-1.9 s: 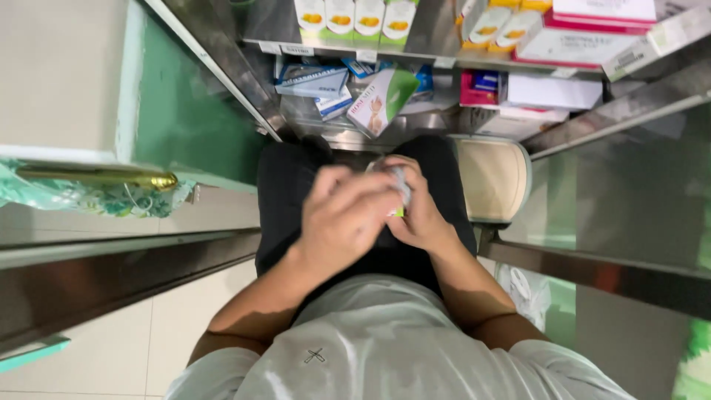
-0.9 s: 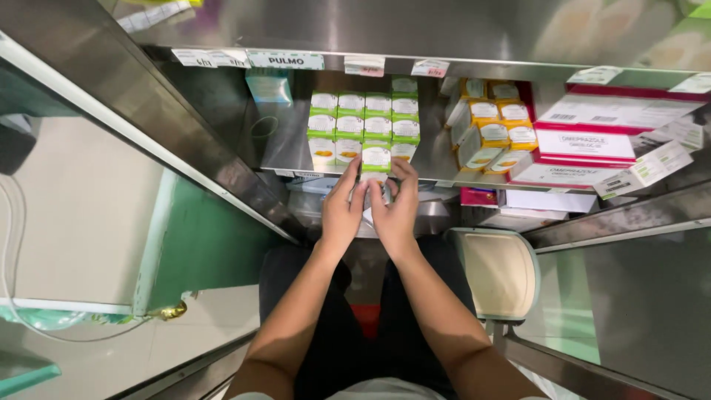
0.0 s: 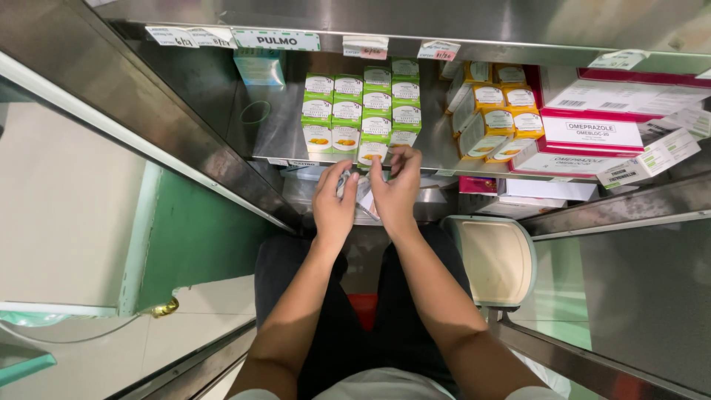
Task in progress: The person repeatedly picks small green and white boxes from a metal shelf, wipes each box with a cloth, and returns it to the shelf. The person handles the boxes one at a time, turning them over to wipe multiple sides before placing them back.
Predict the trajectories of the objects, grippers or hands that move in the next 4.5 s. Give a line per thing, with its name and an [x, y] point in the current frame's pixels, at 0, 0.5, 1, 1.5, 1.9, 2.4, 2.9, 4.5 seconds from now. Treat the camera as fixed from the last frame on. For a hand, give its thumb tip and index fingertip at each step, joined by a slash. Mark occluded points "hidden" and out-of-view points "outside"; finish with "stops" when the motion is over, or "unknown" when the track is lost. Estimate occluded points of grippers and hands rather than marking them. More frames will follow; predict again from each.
small green and white box: [374, 138] [364, 106] stops
small green and white box: hidden hidden outside outside outside outside [499, 259] [393, 293]
crumpled grey cloth: [349, 181] [351, 202] [376, 194] outside outside outside [505, 266] [346, 362]
left hand: [357, 175]/[353, 160] [352, 195]/[352, 185] [374, 178]/[379, 170] outside outside outside [507, 256]/[513, 242] unknown
right hand: [374, 158]/[393, 152] [368, 153]/[381, 160] [468, 156]/[487, 157] outside outside outside [568, 335]/[550, 272] [392, 368]/[393, 329]

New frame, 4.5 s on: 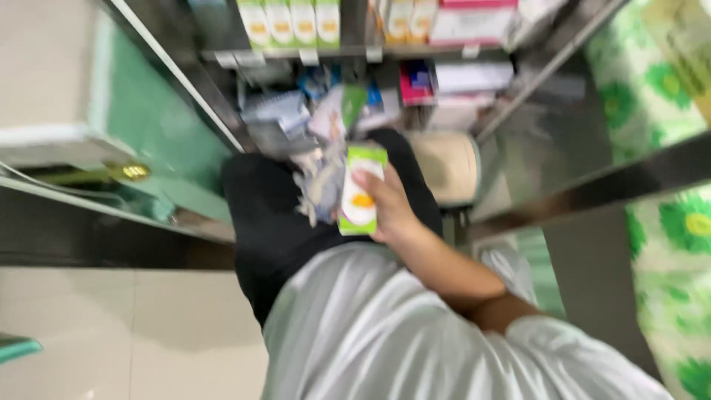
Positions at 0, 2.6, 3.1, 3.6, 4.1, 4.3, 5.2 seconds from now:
small green and white box: [362, 190] [356, 181] [382, 197] [373, 200] [371, 202] [366, 208] [376, 198]
crumpled grey cloth: [321, 183] [306, 183] [325, 198] [307, 206] [358, 225] [341, 206] [352, 200]
right hand: [357, 172]/[357, 160] [340, 164]/[333, 159] [364, 185]/[343, 166] [404, 166]/[361, 168] [394, 175]/[363, 171] [388, 179]/[359, 170] [393, 172]/[368, 163]

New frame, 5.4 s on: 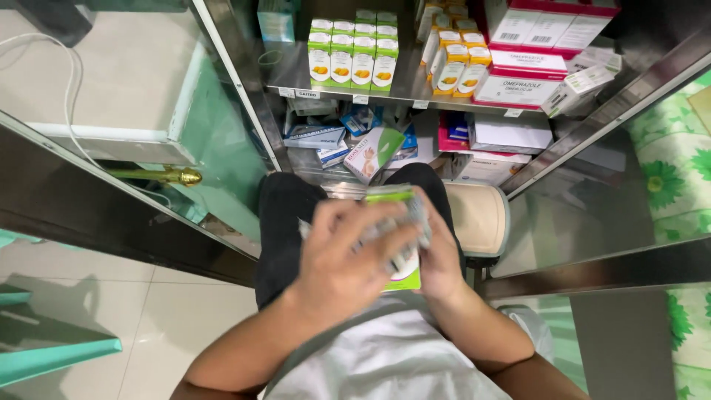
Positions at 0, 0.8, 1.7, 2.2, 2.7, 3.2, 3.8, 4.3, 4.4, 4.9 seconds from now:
small green and white box: [394, 239] [399, 233] [402, 230] [398, 234] [388, 249] [390, 248] [390, 239] [385, 244] [392, 233] [316, 223]
crumpled grey cloth: [398, 228] [388, 196] [392, 206] [388, 205] [381, 227] [381, 231] [391, 252] [384, 245] [388, 262] [316, 275]
left hand: [400, 258]/[419, 227] [386, 229]/[414, 198] [397, 233]/[417, 210] [385, 230]/[414, 208] [377, 225]/[409, 225] [375, 235]/[408, 234] [383, 253]/[414, 254] [379, 247]/[407, 250] [381, 255]/[410, 259] [307, 275]/[329, 265]
right hand: [422, 218]/[399, 192] [423, 208]/[405, 179] [425, 204]/[404, 186] [424, 210]/[404, 188] [416, 221]/[399, 206] [415, 220]/[397, 205] [419, 216]/[393, 203] [414, 220]/[394, 205] [417, 213]/[393, 197] [336, 192]/[297, 187]

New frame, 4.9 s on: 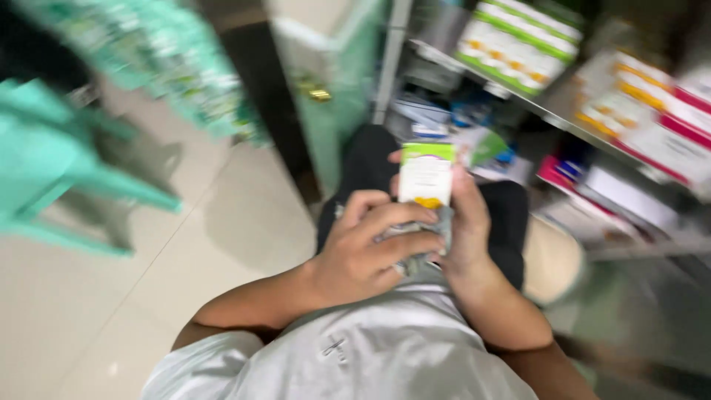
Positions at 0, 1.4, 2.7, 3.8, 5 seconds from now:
small green and white box: [424, 192] [390, 210] [422, 242] [499, 238] [476, 262]
crumpled grey cloth: [420, 239] [383, 231] [411, 215] [490, 278] [495, 237]
left hand: [411, 236]/[438, 235] [379, 238]/[397, 231] [431, 233]/[436, 218] [490, 279]/[518, 278] [482, 243]/[529, 235]
right hand: [461, 170]/[419, 151] [416, 187]/[388, 177] [467, 222]/[436, 188] [537, 223]/[518, 184] [522, 238]/[499, 203]

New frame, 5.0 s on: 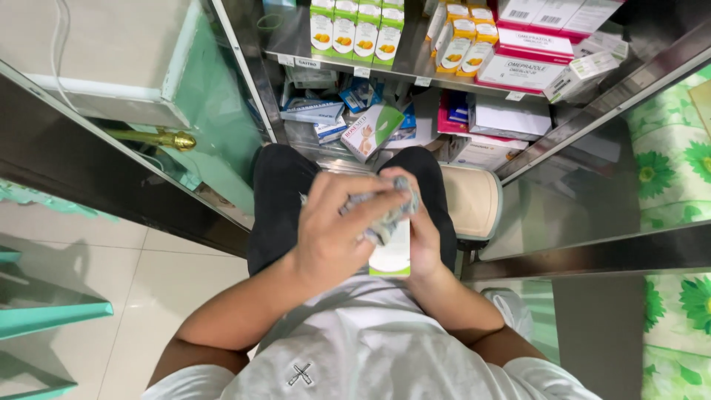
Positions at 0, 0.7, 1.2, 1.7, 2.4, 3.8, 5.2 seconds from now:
small green and white box: [390, 233] [393, 221] [394, 216] [399, 210] [393, 219] [396, 207] [390, 221]
crumpled grey cloth: [384, 209] [393, 243] [395, 245] [397, 251] [389, 227] [393, 253] [380, 215]
left hand: [378, 218]/[409, 197] [387, 240]/[414, 233] [391, 241]/[419, 237] [387, 243]/[413, 235] [378, 224]/[412, 215] [392, 249]/[410, 238] [378, 216]/[398, 206]

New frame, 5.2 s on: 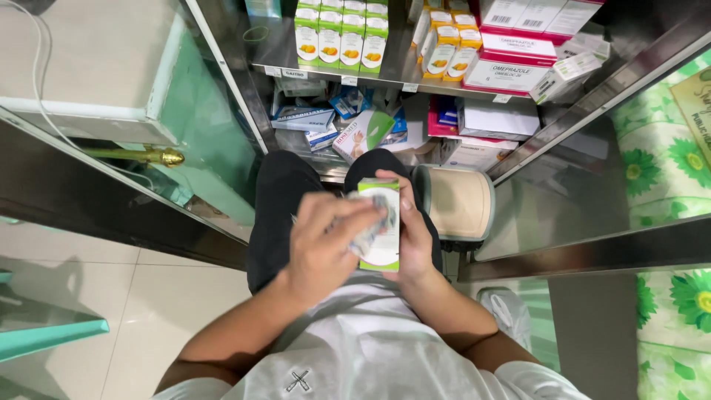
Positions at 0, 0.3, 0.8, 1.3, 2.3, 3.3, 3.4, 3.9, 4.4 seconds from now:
small green and white box: [380, 226] [384, 217] [395, 205] [386, 225] [363, 213] [346, 89] [343, 74] [331, 58] [331, 57]
crumpled grey cloth: [367, 220] [381, 235] [381, 264] [370, 199] [371, 249] [328, 118] [325, 99] [317, 85] [318, 81]
left hand: [366, 221]/[383, 211] [379, 229]/[400, 220] [394, 258]/[401, 250] [377, 210]/[389, 190] [376, 258]/[389, 236] [340, 122]/[324, 92] [336, 105]/[321, 70] [324, 78]/[321, 51] [323, 75]/[319, 51]
right hand: [409, 200]/[384, 170] [414, 198]/[388, 167] [417, 199]/[379, 173] [411, 195]/[378, 187] [353, 252]/[369, 212] [337, 95]/[360, 83] [329, 80]/[356, 70] [335, 75]/[343, 55] [333, 74]/[343, 56]

